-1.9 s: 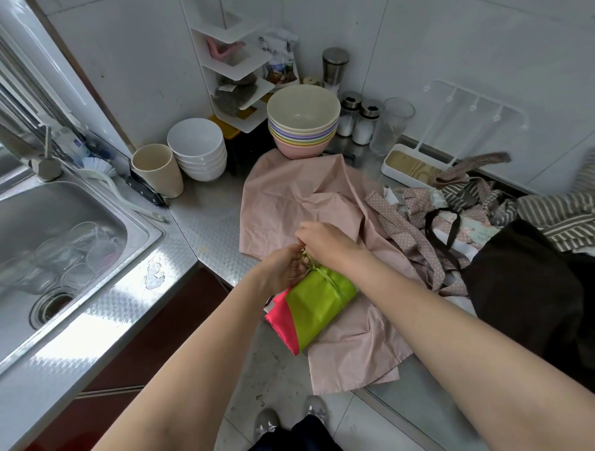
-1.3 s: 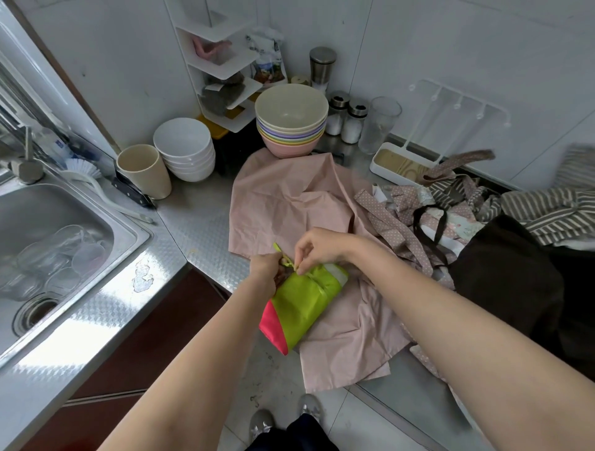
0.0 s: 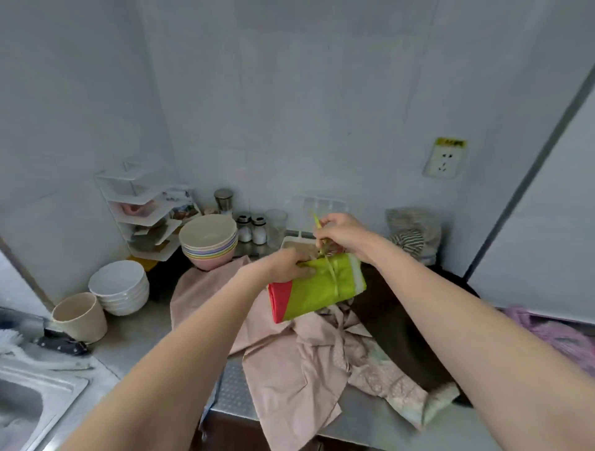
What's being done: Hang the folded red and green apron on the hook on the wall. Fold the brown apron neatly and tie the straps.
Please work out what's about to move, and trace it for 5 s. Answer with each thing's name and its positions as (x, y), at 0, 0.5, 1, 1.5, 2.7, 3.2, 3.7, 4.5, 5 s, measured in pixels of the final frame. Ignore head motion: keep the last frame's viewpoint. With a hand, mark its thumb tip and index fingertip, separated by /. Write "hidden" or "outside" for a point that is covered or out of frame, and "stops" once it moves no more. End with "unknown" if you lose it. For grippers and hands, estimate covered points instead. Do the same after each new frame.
red and green apron: (317, 286) (467, 254) outside outside outside outside outside outside outside
left hand: (315, 269)/(310, 266) (497, 235)/(479, 231) outside outside outside outside outside (536, 203)/(532, 193) (383, 334)/(388, 317)
right hand: (314, 238)/(315, 233) (495, 238)/(478, 214) outside outside outside outside outside (567, 217)/(543, 218) (400, 341)/(417, 315)

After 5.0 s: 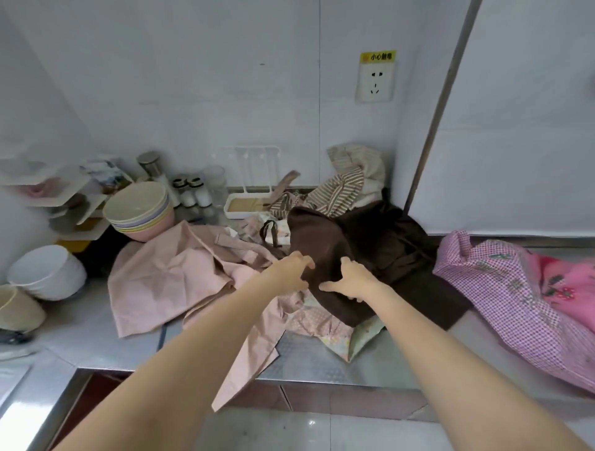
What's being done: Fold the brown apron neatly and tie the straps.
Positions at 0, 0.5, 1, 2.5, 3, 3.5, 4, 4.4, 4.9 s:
brown apron: (377, 256) (375, 247) (370, 158) (342, 175) (298, 162) (326, 116) (263, 181) (301, 145) (269, 183)
left hand: (303, 283)/(312, 265) (306, 185)/(312, 182) (268, 71)/(234, 43) (265, 100)/(270, 103) (241, 67)/(253, 64) (257, 100)/(267, 90) (168, 44)/(142, 43) (228, 20)/(222, 25) (142, 109)/(146, 106)
right hand: (317, 288)/(342, 259) (349, 153)/(340, 149) outside (351, 5)/(355, 42) (307, 9)/(299, 8) outside (311, 29)/(321, 1) outside (199, 154)/(197, 157)

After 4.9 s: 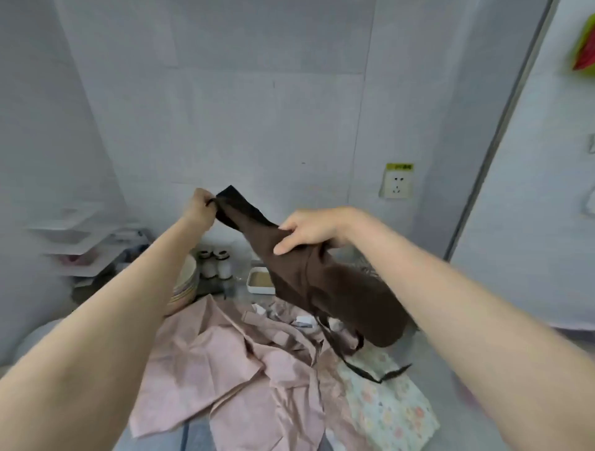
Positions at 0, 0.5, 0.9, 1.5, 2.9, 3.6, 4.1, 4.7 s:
brown apron: (316, 274) (221, 399) (226, 395) (202, 396) (162, 350) (285, 197) (222, 386) (230, 391)
left hand: (211, 205)/(215, 203) (137, 387)/(144, 371) (154, 397)/(143, 397) (119, 393)/(108, 407) (92, 206)/(104, 194) (207, 189)/(206, 203) (114, 426)/(112, 436) outside
right hand: (280, 255)/(274, 256) (215, 357)/(221, 360) (227, 345)/(223, 333) (174, 337)/(164, 331) (205, 248)/(208, 238) (279, 58)/(276, 41) (172, 336)/(163, 324) outside/(230, 432)

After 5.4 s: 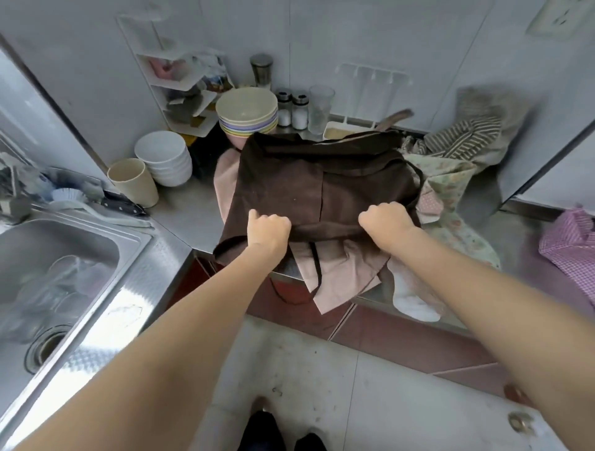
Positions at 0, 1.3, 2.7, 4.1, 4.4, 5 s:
brown apron: (321, 191) (325, 218) (323, 222) (311, 203) (310, 201) (305, 205)
left hand: (276, 229)/(282, 232) (248, 165)/(253, 161) (270, 209)/(271, 201) (244, 150)/(241, 143) (233, 178)/(231, 175) (235, 204)/(233, 200)
right hand: (376, 220)/(365, 216) (378, 176)/(369, 176) (320, 199)/(333, 191) (278, 160)/(281, 153) (293, 150)/(291, 138) (284, 151)/(285, 141)

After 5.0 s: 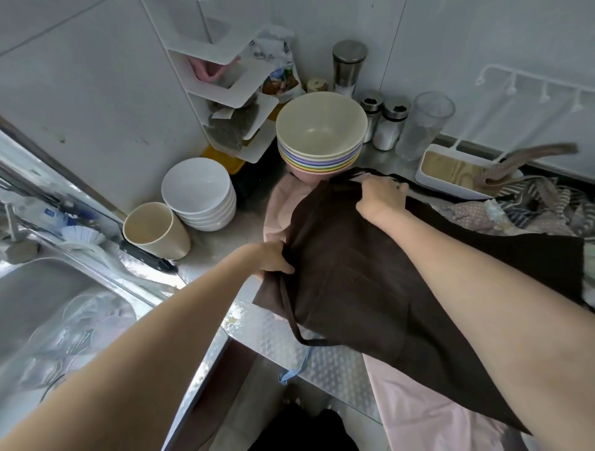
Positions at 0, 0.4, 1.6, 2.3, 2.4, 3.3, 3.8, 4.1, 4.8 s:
brown apron: (390, 288) (396, 299) (398, 294) (394, 311) (397, 316) (385, 307) (400, 302) (403, 307) (423, 312)
left hand: (289, 272)/(286, 256) (276, 284)/(283, 264) (304, 235)/(289, 204) (330, 112)/(340, 117) (338, 45)/(355, 59) (336, 151)/(336, 122) (307, 192)/(308, 182) (350, 204)/(351, 184) (420, 234)/(434, 219)
right hand: (368, 199)/(368, 180) (292, 246)/(264, 236) (348, 225)/(360, 189) (332, 253)/(336, 235) (332, 255)/(336, 237) (335, 176)/(340, 175) (382, 90)/(380, 83) (440, 220)/(431, 223) (531, 253)/(560, 252)

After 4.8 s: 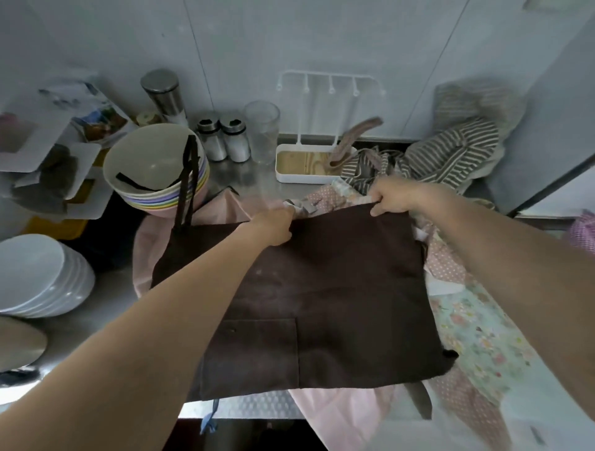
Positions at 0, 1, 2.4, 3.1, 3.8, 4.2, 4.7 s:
brown apron: (311, 298) (276, 285) (282, 309) (292, 295) (294, 302) (298, 298) (295, 351)
left hand: (285, 231)/(295, 212) (378, 265)/(403, 255) (406, 316)/(397, 292) (254, 236)/(256, 213) (253, 225)/(249, 218) (228, 229)/(232, 215) (236, 321)/(238, 299)
right hand: (370, 214)/(383, 207) (420, 267)/(413, 277) (406, 253)/(392, 260) (336, 227)/(321, 206) (327, 223)/(338, 214) (359, 210)/(357, 206) (385, 317)/(383, 309)

